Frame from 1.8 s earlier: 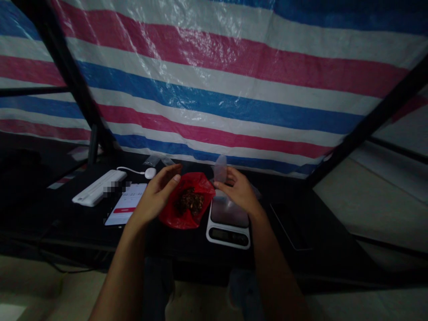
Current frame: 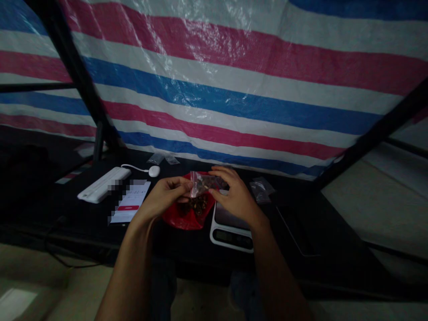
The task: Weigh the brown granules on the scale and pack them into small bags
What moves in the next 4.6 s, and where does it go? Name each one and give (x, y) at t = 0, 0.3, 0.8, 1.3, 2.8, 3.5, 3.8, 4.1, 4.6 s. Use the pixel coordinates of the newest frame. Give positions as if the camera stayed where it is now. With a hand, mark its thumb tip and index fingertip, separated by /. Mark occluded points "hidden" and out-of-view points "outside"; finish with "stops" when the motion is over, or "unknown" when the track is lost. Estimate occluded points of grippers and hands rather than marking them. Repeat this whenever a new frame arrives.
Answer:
small clear zip bag: (207, 183) (199, 188) (202, 191) (200, 191) (187, 190) (200, 179) (251, 171) hidden hidden
left hand: (197, 184)/(193, 189) (200, 192)/(198, 192) (202, 194)/(200, 199) (205, 204)/(203, 172) (190, 195)/(186, 173) (181, 176)/(179, 164) (184, 181)/(185, 173) (186, 221)/(190, 219) (191, 195)/(193, 199)
right hand: (212, 189)/(207, 175) (196, 194)/(202, 202) (206, 195)/(211, 205) (213, 191)/(215, 201) (187, 206)/(189, 182) (195, 192)/(203, 172) (247, 181)/(256, 171) (238, 179)/(235, 171) (236, 184)/(234, 182)

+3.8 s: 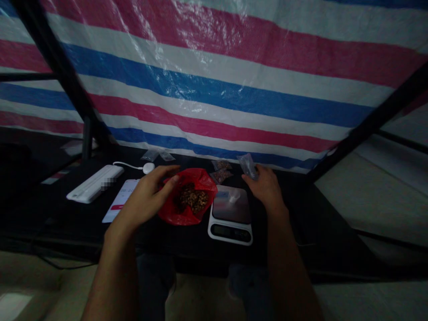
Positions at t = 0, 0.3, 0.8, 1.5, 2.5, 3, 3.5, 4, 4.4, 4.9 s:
small clear zip bag: (220, 176) (220, 176) (225, 174) (214, 175) (206, 190) (203, 184) (181, 188) (181, 186) (182, 182) (196, 172)
left hand: (180, 177)/(181, 169) (183, 218)/(187, 215) (188, 191)/(190, 195) (204, 175)/(201, 183) (198, 190)/(194, 199) (198, 191)/(195, 169) (180, 194)/(180, 178) (186, 190)/(181, 168) (184, 181)/(176, 160) (180, 174)/(172, 156)
right hand: (243, 175)/(253, 166) (235, 173)/(232, 166) (233, 178)/(230, 177) (224, 176)/(221, 174) (207, 190)/(210, 198) (207, 182)/(214, 189) (191, 203)/(188, 170) (184, 202)/(182, 177) (181, 200)/(182, 176) (193, 190)/(194, 173)

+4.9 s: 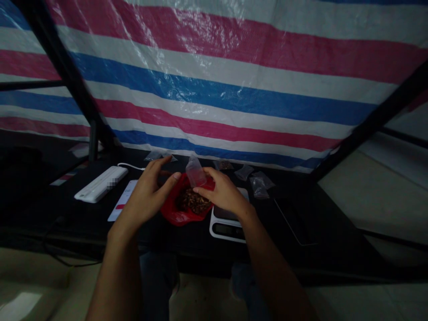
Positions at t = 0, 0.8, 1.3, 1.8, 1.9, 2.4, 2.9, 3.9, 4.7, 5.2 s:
small clear zip bag: (195, 171) (240, 170) (241, 175) (243, 181) stops
small clear zip bag: (223, 165) (223, 165) (223, 160) (223, 155) (224, 154) (196, 180) (194, 179) (183, 181) (184, 182) (192, 166)
left hand: (180, 173)/(173, 156) (179, 173)/(174, 161) (183, 173)/(182, 165) (191, 171)/(190, 179) (197, 171)/(191, 189) (198, 174)/(193, 186) (187, 173)/(179, 186) (184, 173)/(179, 177) (182, 167)/(180, 166) (173, 161)/(177, 164)
right hand: (193, 189)/(194, 172) (240, 181)/(240, 170) (213, 164)/(219, 163) unknown

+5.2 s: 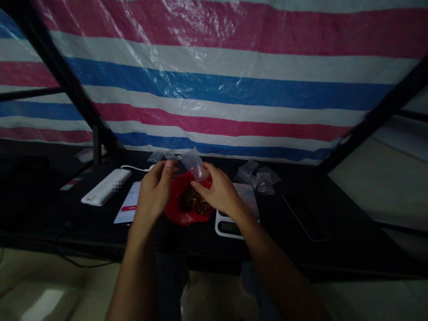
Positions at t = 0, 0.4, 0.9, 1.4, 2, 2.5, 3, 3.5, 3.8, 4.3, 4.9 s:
small clear zip bag: (194, 164) (227, 164) (220, 168) stops
pinch of brown granules: hidden hidden hidden (200, 190) (230, 178) (241, 178) (244, 179) (244, 180) (240, 179) (238, 180) (240, 192)
left hand: (172, 160)/(178, 163) (196, 198)/(194, 193) (178, 212)/(179, 216) (189, 205)/(195, 193) (190, 198)/(200, 195) (196, 200)/(203, 199) (197, 202)/(204, 199) (197, 202)/(204, 199) (197, 201)/(204, 199) (198, 201)/(204, 198) (194, 207)/(199, 194)
right hand: (195, 182)/(199, 165) (215, 170)/(218, 156) (196, 198)/(187, 196) (200, 190)/(194, 193) (226, 183)/(219, 184) (237, 185)/(232, 184) (240, 186)/(234, 183) (241, 188)/(236, 186) (236, 185)/(232, 182) (234, 181)/(233, 188) (235, 178)/(234, 182)

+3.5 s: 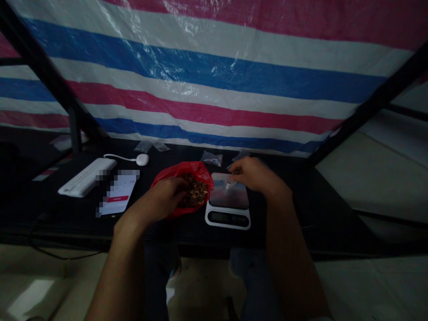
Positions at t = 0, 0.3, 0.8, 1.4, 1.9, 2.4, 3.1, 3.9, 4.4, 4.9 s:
pinch of brown granules: (235, 171) (232, 169) (230, 171) (231, 183) (231, 183) (231, 183) hidden hidden hidden hidden
pinch of brown granules: hidden hidden hidden hidden hidden hidden (191, 188) (233, 178) (232, 179) (232, 183)
right hand: (232, 179)/(228, 176) (228, 176)/(223, 173) (225, 172)/(224, 178) (227, 169)/(225, 173) (235, 176)/(231, 177) (236, 170)/(232, 171) (195, 196)/(189, 191) (236, 180)/(230, 180) (233, 183)/(227, 178) (236, 179)/(228, 178)

